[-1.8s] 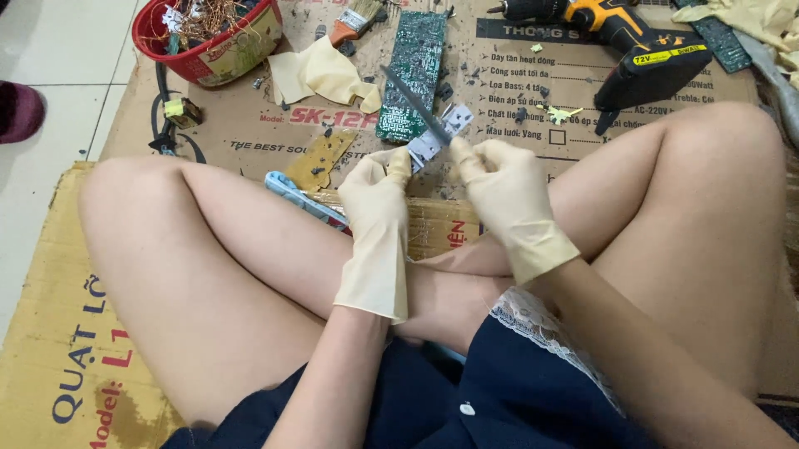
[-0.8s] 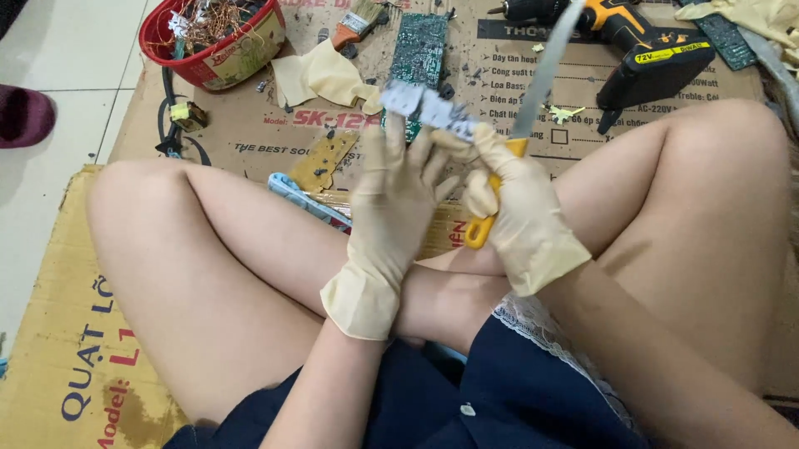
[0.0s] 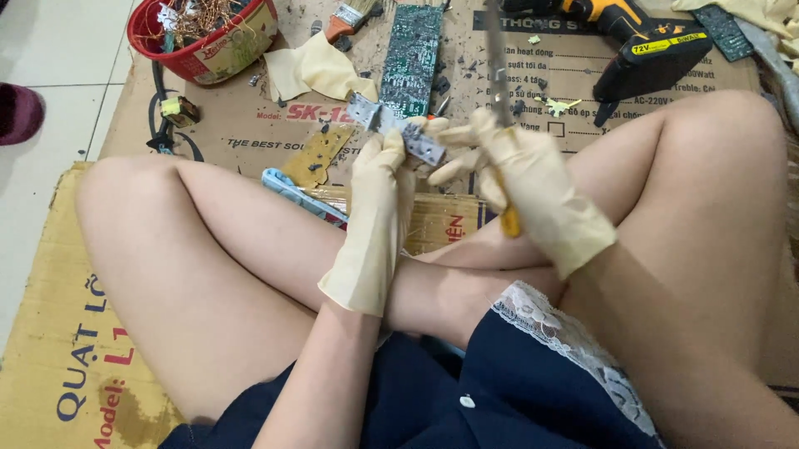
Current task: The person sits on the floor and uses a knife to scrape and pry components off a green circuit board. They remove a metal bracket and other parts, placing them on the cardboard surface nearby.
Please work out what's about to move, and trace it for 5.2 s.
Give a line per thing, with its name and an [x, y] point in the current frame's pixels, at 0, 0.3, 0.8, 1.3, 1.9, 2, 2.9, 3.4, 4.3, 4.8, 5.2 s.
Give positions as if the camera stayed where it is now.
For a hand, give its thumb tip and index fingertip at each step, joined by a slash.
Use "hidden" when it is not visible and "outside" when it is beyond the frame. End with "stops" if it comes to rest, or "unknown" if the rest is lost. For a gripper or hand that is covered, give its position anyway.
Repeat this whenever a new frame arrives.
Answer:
knife with yellow handle: [502, 112] [487, 104] [461, 133] [457, 135] [452, 167] [489, 105] [473, 114] [428, 147] [447, 142] [438, 147] [438, 145]
silver metal bracket: [396, 128] [403, 116] [430, 125] [433, 136] [425, 138] [429, 137] [430, 149] [423, 144] [435, 149] stops
left hand: [401, 119]/[409, 114] [397, 123]/[422, 126] [418, 141]/[435, 160] [422, 155]/[436, 172] [418, 157]/[431, 179] [421, 153]/[436, 176] [420, 162]/[431, 186] [416, 164]/[427, 180] stops
right hand: [469, 97]/[446, 134] [507, 107]/[480, 141] [475, 135]/[479, 163] [474, 148]/[474, 166] [455, 173]/[465, 186] [503, 113]/[496, 142] [482, 120]/[490, 145] [438, 157]/[458, 163] [454, 146]/[464, 164] [455, 160]/[462, 166] [453, 159]/[454, 175]

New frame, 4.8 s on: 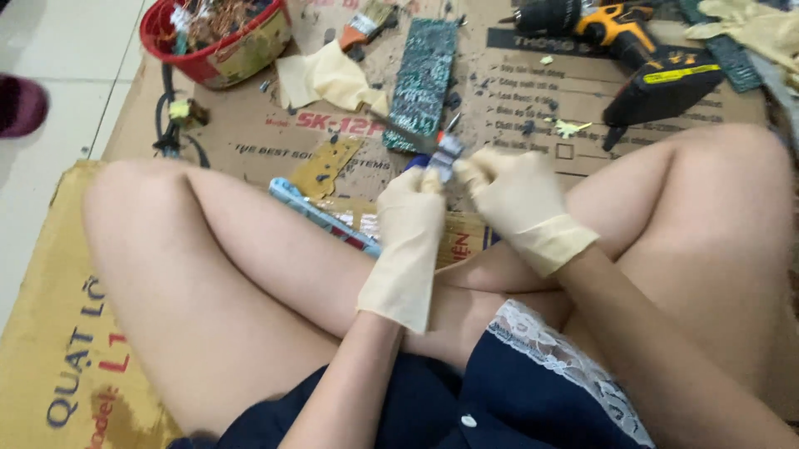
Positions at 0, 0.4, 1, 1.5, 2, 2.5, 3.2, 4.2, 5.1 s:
knife with yellow handle: [447, 157] [448, 156] [452, 152] [457, 152] [463, 179] [458, 166] [454, 185] [462, 160] [520, 109]
silver metal bracket: [443, 160] [437, 161] [441, 159] [437, 158] [422, 150] [426, 153] [430, 157] [429, 148] [415, 150]
left hand: [428, 172]/[436, 185] [424, 172]/[434, 185] [428, 165]/[435, 184] [428, 169]/[437, 187] [433, 175]/[430, 176] [436, 180]/[430, 186] [445, 182]/[435, 190] [447, 178]/[425, 191] [429, 158]/[439, 160]
right hand: [464, 171]/[470, 177] [462, 171]/[462, 185] [462, 164]/[463, 184] [477, 164]/[464, 174] [474, 183]/[464, 180] [472, 171]/[466, 172] [469, 190]/[452, 183] [465, 174]/[472, 152] [536, 88]/[509, 143]

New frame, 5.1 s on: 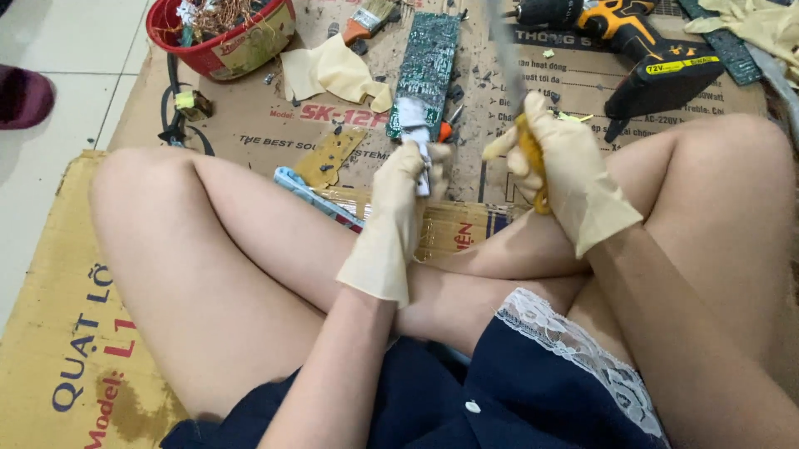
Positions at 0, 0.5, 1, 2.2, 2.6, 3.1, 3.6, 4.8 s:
knife with yellow handle: [518, 100] [490, 120] [525, 110] [450, 143] [479, 87] [500, 84] [486, 93] [416, 153]
silver metal bracket: [416, 143] [435, 144] [477, 182] [419, 142] [416, 142] [404, 146] [408, 145] [404, 150]
left hand: [429, 151]/[439, 152] [398, 127]/[419, 143] [463, 176]/[483, 195] [399, 134]/[427, 164] [401, 142]/[422, 167] [395, 139]/[416, 170] [397, 150]/[422, 168] [391, 150]/[410, 175]
right hand: [534, 79]/[508, 134] [458, 159]/[460, 167] [509, 140]/[508, 153] [473, 163]/[482, 170] [486, 123]/[485, 142] [495, 139]/[495, 150] [484, 144]/[501, 160] [444, 185]/[460, 189]

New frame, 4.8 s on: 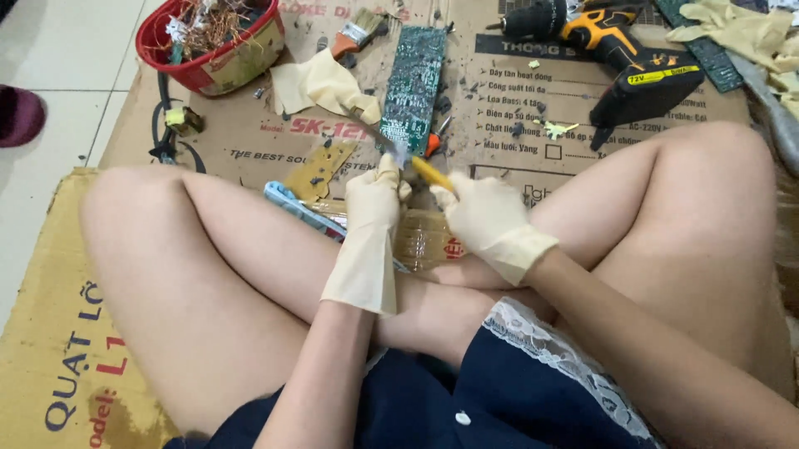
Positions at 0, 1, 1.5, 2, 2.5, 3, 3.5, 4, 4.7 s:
knife with yellow handle: [409, 160] [484, 192] [522, 103] [490, 139] [493, 129] [509, 125] [500, 129] [528, 117] [547, 111]
long green circuit board: [413, 87] [413, 87] [413, 87] [428, 83] [414, 74] [416, 98] [405, 100] [447, 141] [442, 130]
left hand: [385, 157]/[405, 181] [448, 92]/[457, 120] [389, 152]/[383, 170] [433, 141]/[385, 126] [418, 113]/[392, 112] [343, 134]/[332, 161] [403, 136]/[398, 147] [411, 165]/[404, 174] [459, 172]/[425, 147]
right hand: [438, 191]/[454, 194] [494, 175]/[477, 192] [517, 124]/[498, 133] [485, 160]/[468, 167] [485, 156]/[471, 161] [493, 154]/[484, 157] [488, 163]/[480, 164] [512, 149]/[505, 148] [552, 108]/[512, 131]

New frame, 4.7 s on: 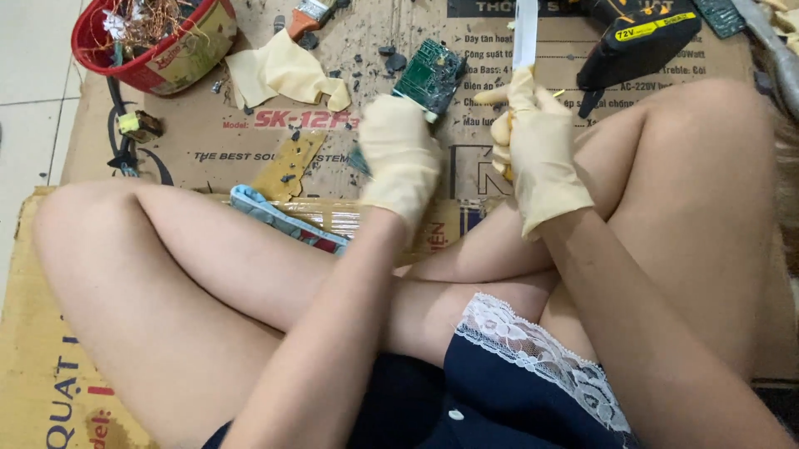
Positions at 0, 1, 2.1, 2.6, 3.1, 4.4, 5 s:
knife with yellow handle: [523, 72] [445, 136] [418, 120] [421, 116] [431, 130] [447, 105] [447, 105]
long green circuit board: [412, 102] [354, 98] [350, 95] [349, 93] [350, 91] [308, 88] [387, 99]
blue and orange screwdriver: [403, 131] [403, 131] [403, 131] [403, 131] [403, 131] [365, 156] [445, 142]
left hand: [438, 146]/[398, 121] [352, 141]/[322, 105] [357, 143]/[321, 109] [355, 139]/[319, 103] [354, 129]/[319, 102] [329, 125]/[271, 89] [379, 143]/[358, 99]
right hand: [529, 68]/[486, 99] [451, 134]/[470, 172] [416, 122]/[429, 153] [419, 108]/[430, 160] [427, 135]/[421, 172] [364, 135]/[387, 141] [444, 144]/[459, 163]

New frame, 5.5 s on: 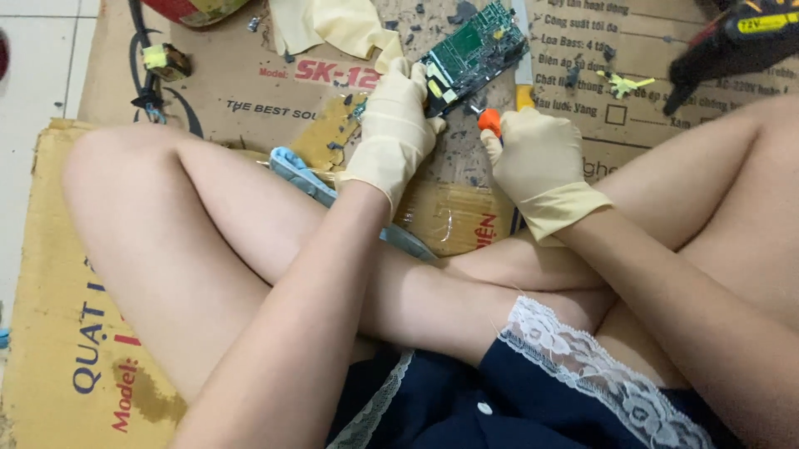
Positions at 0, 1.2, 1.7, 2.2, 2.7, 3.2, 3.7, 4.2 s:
long green circuit board: [452, 69] [470, 43] [488, 52] [499, 65] [512, 73] [506, 66] [509, 82] [517, 92]
blue and orange screwdriver: [497, 127] [587, 59] [645, 69] stops
left hand: [432, 124]/[420, 72] [461, 98]/[411, 57] [478, 114]/[426, 81] [475, 119]/[465, 90] [488, 131]/[469, 106] [484, 124]/[469, 98] [479, 138]/[472, 107] [469, 150]/[472, 123]
right hand: [490, 131]/[509, 131] [537, 61]/[543, 80] [494, 79]/[482, 123] [502, 97]/[522, 155] [505, 99]/[513, 181] [519, 86]/[508, 169] [511, 107]/[504, 184] [511, 124]/[506, 199]

